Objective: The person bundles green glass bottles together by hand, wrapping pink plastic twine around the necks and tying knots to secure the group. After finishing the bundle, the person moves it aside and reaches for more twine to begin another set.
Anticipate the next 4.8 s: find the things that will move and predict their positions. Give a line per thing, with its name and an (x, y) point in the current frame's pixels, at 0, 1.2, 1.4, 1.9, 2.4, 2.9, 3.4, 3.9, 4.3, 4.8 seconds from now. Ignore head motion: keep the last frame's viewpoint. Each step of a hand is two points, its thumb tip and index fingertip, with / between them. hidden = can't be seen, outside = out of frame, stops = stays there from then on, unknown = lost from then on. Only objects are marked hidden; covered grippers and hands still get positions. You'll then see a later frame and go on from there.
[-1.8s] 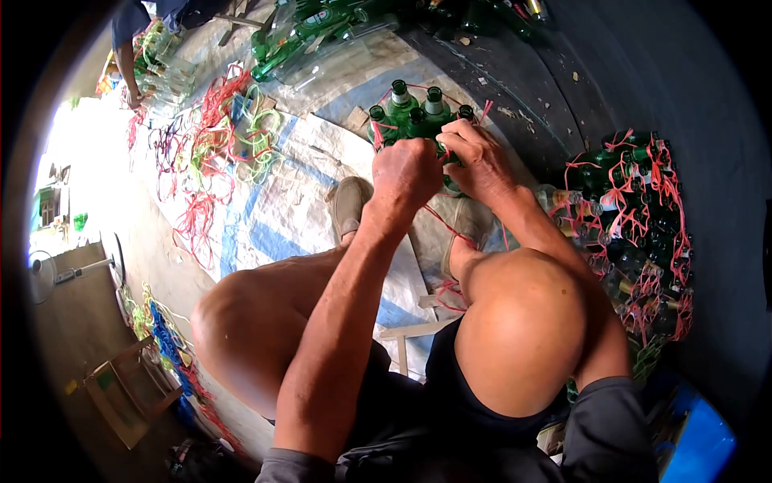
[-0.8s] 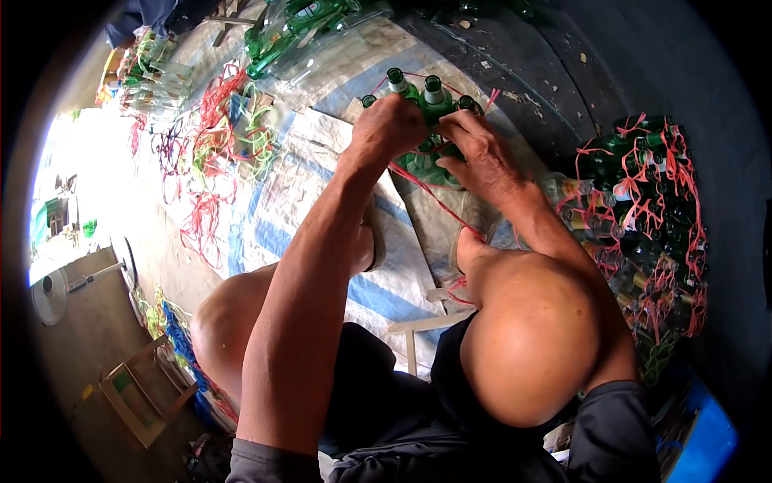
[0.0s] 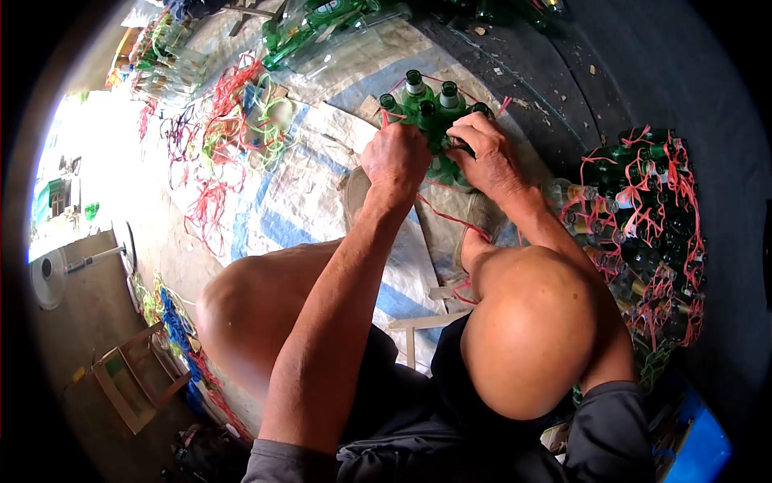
pink plastic twine strand: (422, 199) (423, 158) (425, 156) (422, 155) (418, 153) (419, 149) (422, 147) (421, 137) (422, 131) (423, 131)
left hand: (419, 140)/(414, 141) (417, 162)/(416, 162) (420, 161)/(419, 162) (417, 158)/(418, 158) (416, 151)/(414, 162) (411, 148)/(414, 156) (416, 147)/(417, 155) stops
right hand: (453, 151)/(451, 134) (456, 148)/(446, 131) (455, 148)/(446, 132) (447, 141)/(428, 136) (442, 146)/(416, 153) (439, 132)/(427, 133) (435, 130)/(431, 130) (439, 104)/(442, 98) (429, 90)/(432, 85) (425, 87)/(423, 86)

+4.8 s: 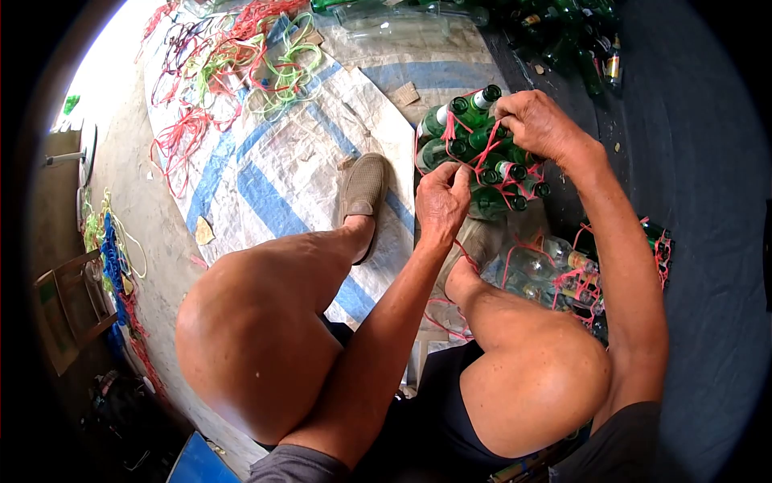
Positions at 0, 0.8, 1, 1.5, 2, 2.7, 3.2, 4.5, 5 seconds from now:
bundle of green glass bottles: (478, 152) (478, 152) (478, 152) (482, 159) (484, 160) (491, 158) (491, 161) (479, 162) (479, 162)
pink plastic twine strand: (481, 157) (476, 163) (475, 162) (465, 163) (466, 164) (448, 184) (435, 189) (435, 137) (437, 131)
left hand: (466, 168)/(464, 172) (464, 172)/(457, 173) (457, 172)/(451, 173) (454, 167)/(446, 166) (451, 167)/(446, 164) (457, 132)/(449, 130) (443, 141)/(438, 136) (438, 141)/(428, 142) (444, 131)/(431, 139)
right hand: (506, 117)/(504, 114) (508, 121)/(495, 124) (508, 123)/(493, 122) (476, 175)/(501, 134) (475, 165)/(501, 136) (481, 161)/(502, 137) (479, 160)/(501, 133) (462, 140)/(445, 134) (469, 146)/(447, 135)

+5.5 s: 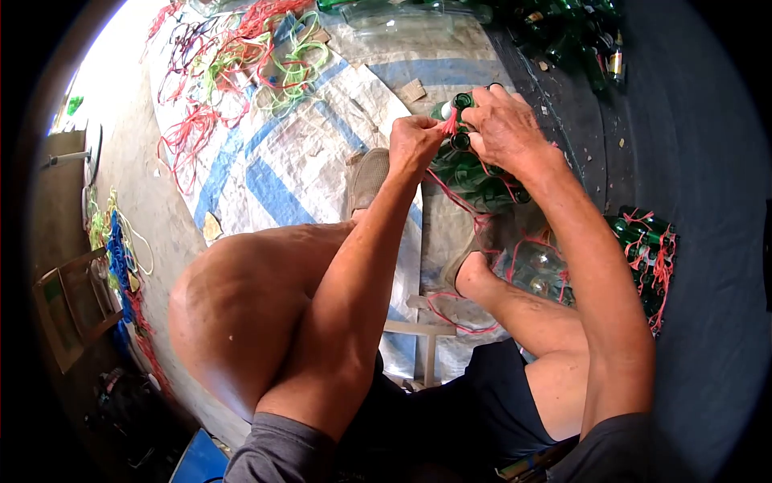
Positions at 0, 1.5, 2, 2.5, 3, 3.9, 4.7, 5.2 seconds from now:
bundle of green glass bottles: (480, 155) (480, 155) (497, 148) (509, 143) (510, 146) (512, 159) (521, 181) (529, 186)
pink plastic twine strand: (448, 126) (456, 129) (436, 172) (438, 162) (441, 163) (451, 192) (467, 236) (475, 237)
left hand: (451, 121)/(442, 131) (446, 123)/(442, 128) (445, 115)/(438, 112) (455, 107)/(470, 92) (461, 106)/(470, 90) (453, 135)/(459, 115) (471, 193)/(465, 172) (480, 189)/(476, 168)
right hand: (477, 131)/(470, 124) (519, 114)/(513, 118) (492, 157)/(502, 163) (491, 167)/(505, 160) (484, 173)/(504, 164) (504, 180)/(511, 164) (529, 206)/(531, 186) (535, 207)/(541, 183)

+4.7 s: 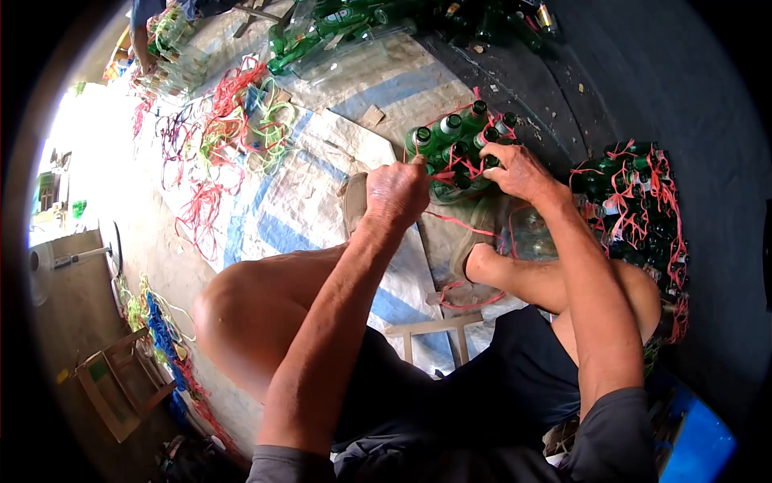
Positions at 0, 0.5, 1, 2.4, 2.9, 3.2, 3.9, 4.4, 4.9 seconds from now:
bundle of green glass bottles: (458, 151) (469, 152) (473, 153) (468, 155) (471, 155) (472, 156) (469, 154) (472, 155) (475, 155)
pink plastic twine strand: (439, 216) (447, 215) (438, 213) (461, 224) (463, 228) (459, 226) (446, 223) (451, 228) (448, 210)
left hand: (428, 179)/(418, 164) (436, 173)/(427, 157) (436, 171)/(429, 154) (451, 204)/(445, 190) (454, 200)/(447, 189) (448, 196)/(442, 183) (438, 189)/(431, 175) (440, 193)/(433, 192) (446, 176)/(439, 178)
right hand: (486, 171)/(482, 154) (496, 171)/(494, 149) (458, 185)/(469, 170) (482, 197)/(481, 182) (486, 198)/(487, 180) (478, 187)/(487, 159) (461, 182)/(474, 147) stops

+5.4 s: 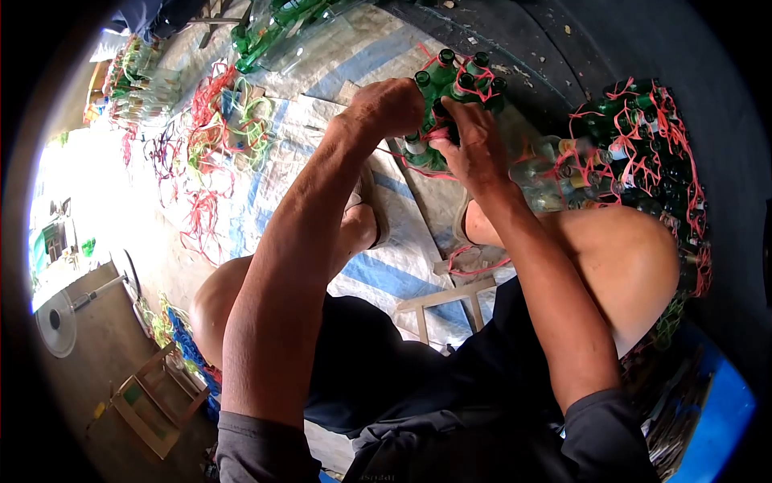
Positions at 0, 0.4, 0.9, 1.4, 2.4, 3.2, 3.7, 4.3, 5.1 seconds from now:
bundle of green glass bottles: (449, 109) (444, 109) (444, 109) (437, 109) (419, 114) stops
pink plastic twine strand: (413, 167) (402, 164) (401, 170) (404, 175) (402, 134) (408, 128) (414, 123) (427, 119) (428, 117)
left hand: (408, 112)/(407, 116) (405, 116)/(406, 119) (400, 126)/(398, 121) (400, 136)/(398, 136) (401, 135)/(400, 136) (408, 126)/(402, 135) (408, 123)/(407, 131) (411, 123)/(413, 129) (412, 123)/(416, 130)
right hand: (437, 137)/(443, 100) (439, 138)/(444, 99) (438, 134)/(444, 100) (436, 135)/(441, 99) (413, 119)/(404, 120) (422, 125)/(411, 121) (426, 117)/(426, 108) (451, 94)/(466, 93) (449, 92)/(457, 101)

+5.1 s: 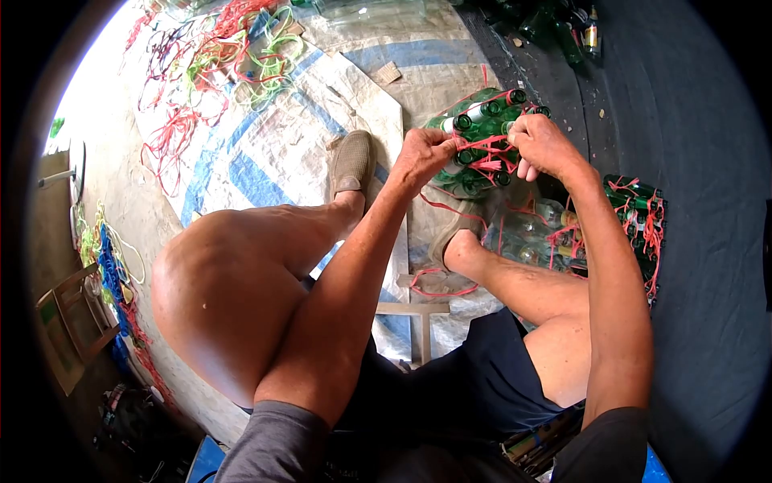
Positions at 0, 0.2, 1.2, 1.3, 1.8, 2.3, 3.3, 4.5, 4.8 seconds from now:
bundle of green glass bottles: (480, 141) (480, 141) (491, 146) (493, 146) (499, 147) (499, 145) (501, 149) (508, 143) (506, 142)
pink plastic twine strand: (479, 144) (478, 143) (435, 190) (433, 190) (432, 181) (436, 180) (454, 205) (466, 213) (465, 211)
left hand: (462, 142)/(458, 148) (463, 141)/(461, 147) (452, 134)/(447, 128) (453, 134)/(448, 120) (454, 131)/(463, 113) (452, 125)/(469, 110) (456, 155)/(469, 138) (469, 164)/(476, 144) (466, 159)/(473, 139)
right hand: (513, 134)/(512, 144) (510, 131)/(512, 141) (490, 176)/(503, 173) (490, 177)/(503, 172) (491, 178)/(501, 168) (488, 175)/(497, 167) (513, 184)/(519, 179) (524, 183)/(539, 165) (531, 175)/(531, 156)

